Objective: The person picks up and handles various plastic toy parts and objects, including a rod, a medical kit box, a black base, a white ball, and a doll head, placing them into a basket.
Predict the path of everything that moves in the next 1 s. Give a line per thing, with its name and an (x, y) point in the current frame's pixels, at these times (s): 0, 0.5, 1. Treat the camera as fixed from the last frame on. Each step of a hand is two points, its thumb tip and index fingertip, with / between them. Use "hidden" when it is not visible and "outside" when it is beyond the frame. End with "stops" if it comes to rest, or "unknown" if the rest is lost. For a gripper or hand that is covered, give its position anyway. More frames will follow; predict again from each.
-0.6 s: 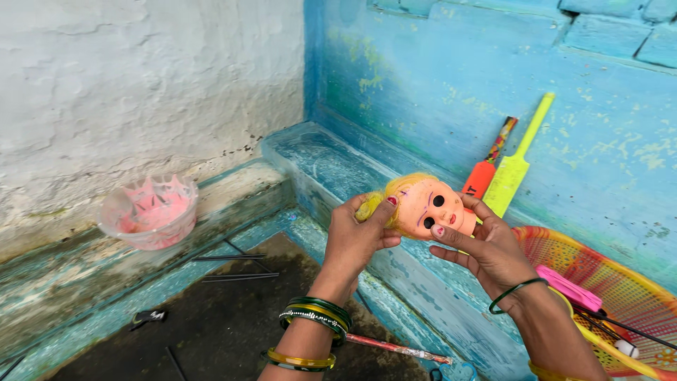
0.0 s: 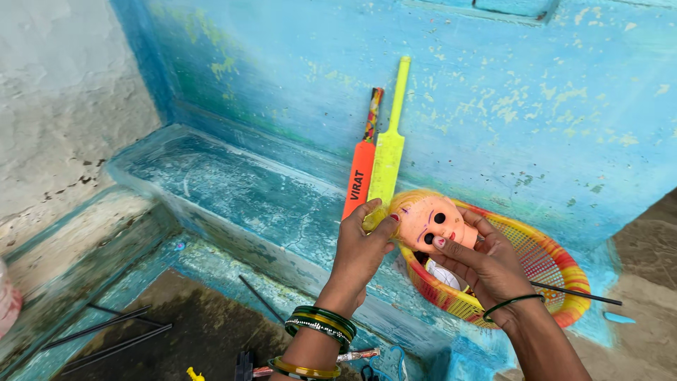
plastic doll head with blonde hair: (428, 221) (494, 230) (510, 279)
left hand: (395, 217)/(384, 202) (453, 211)/(455, 208) (489, 254)/(489, 262)
right hand: (446, 241)/(451, 216) (509, 244)/(516, 238) (525, 289)/(532, 296)

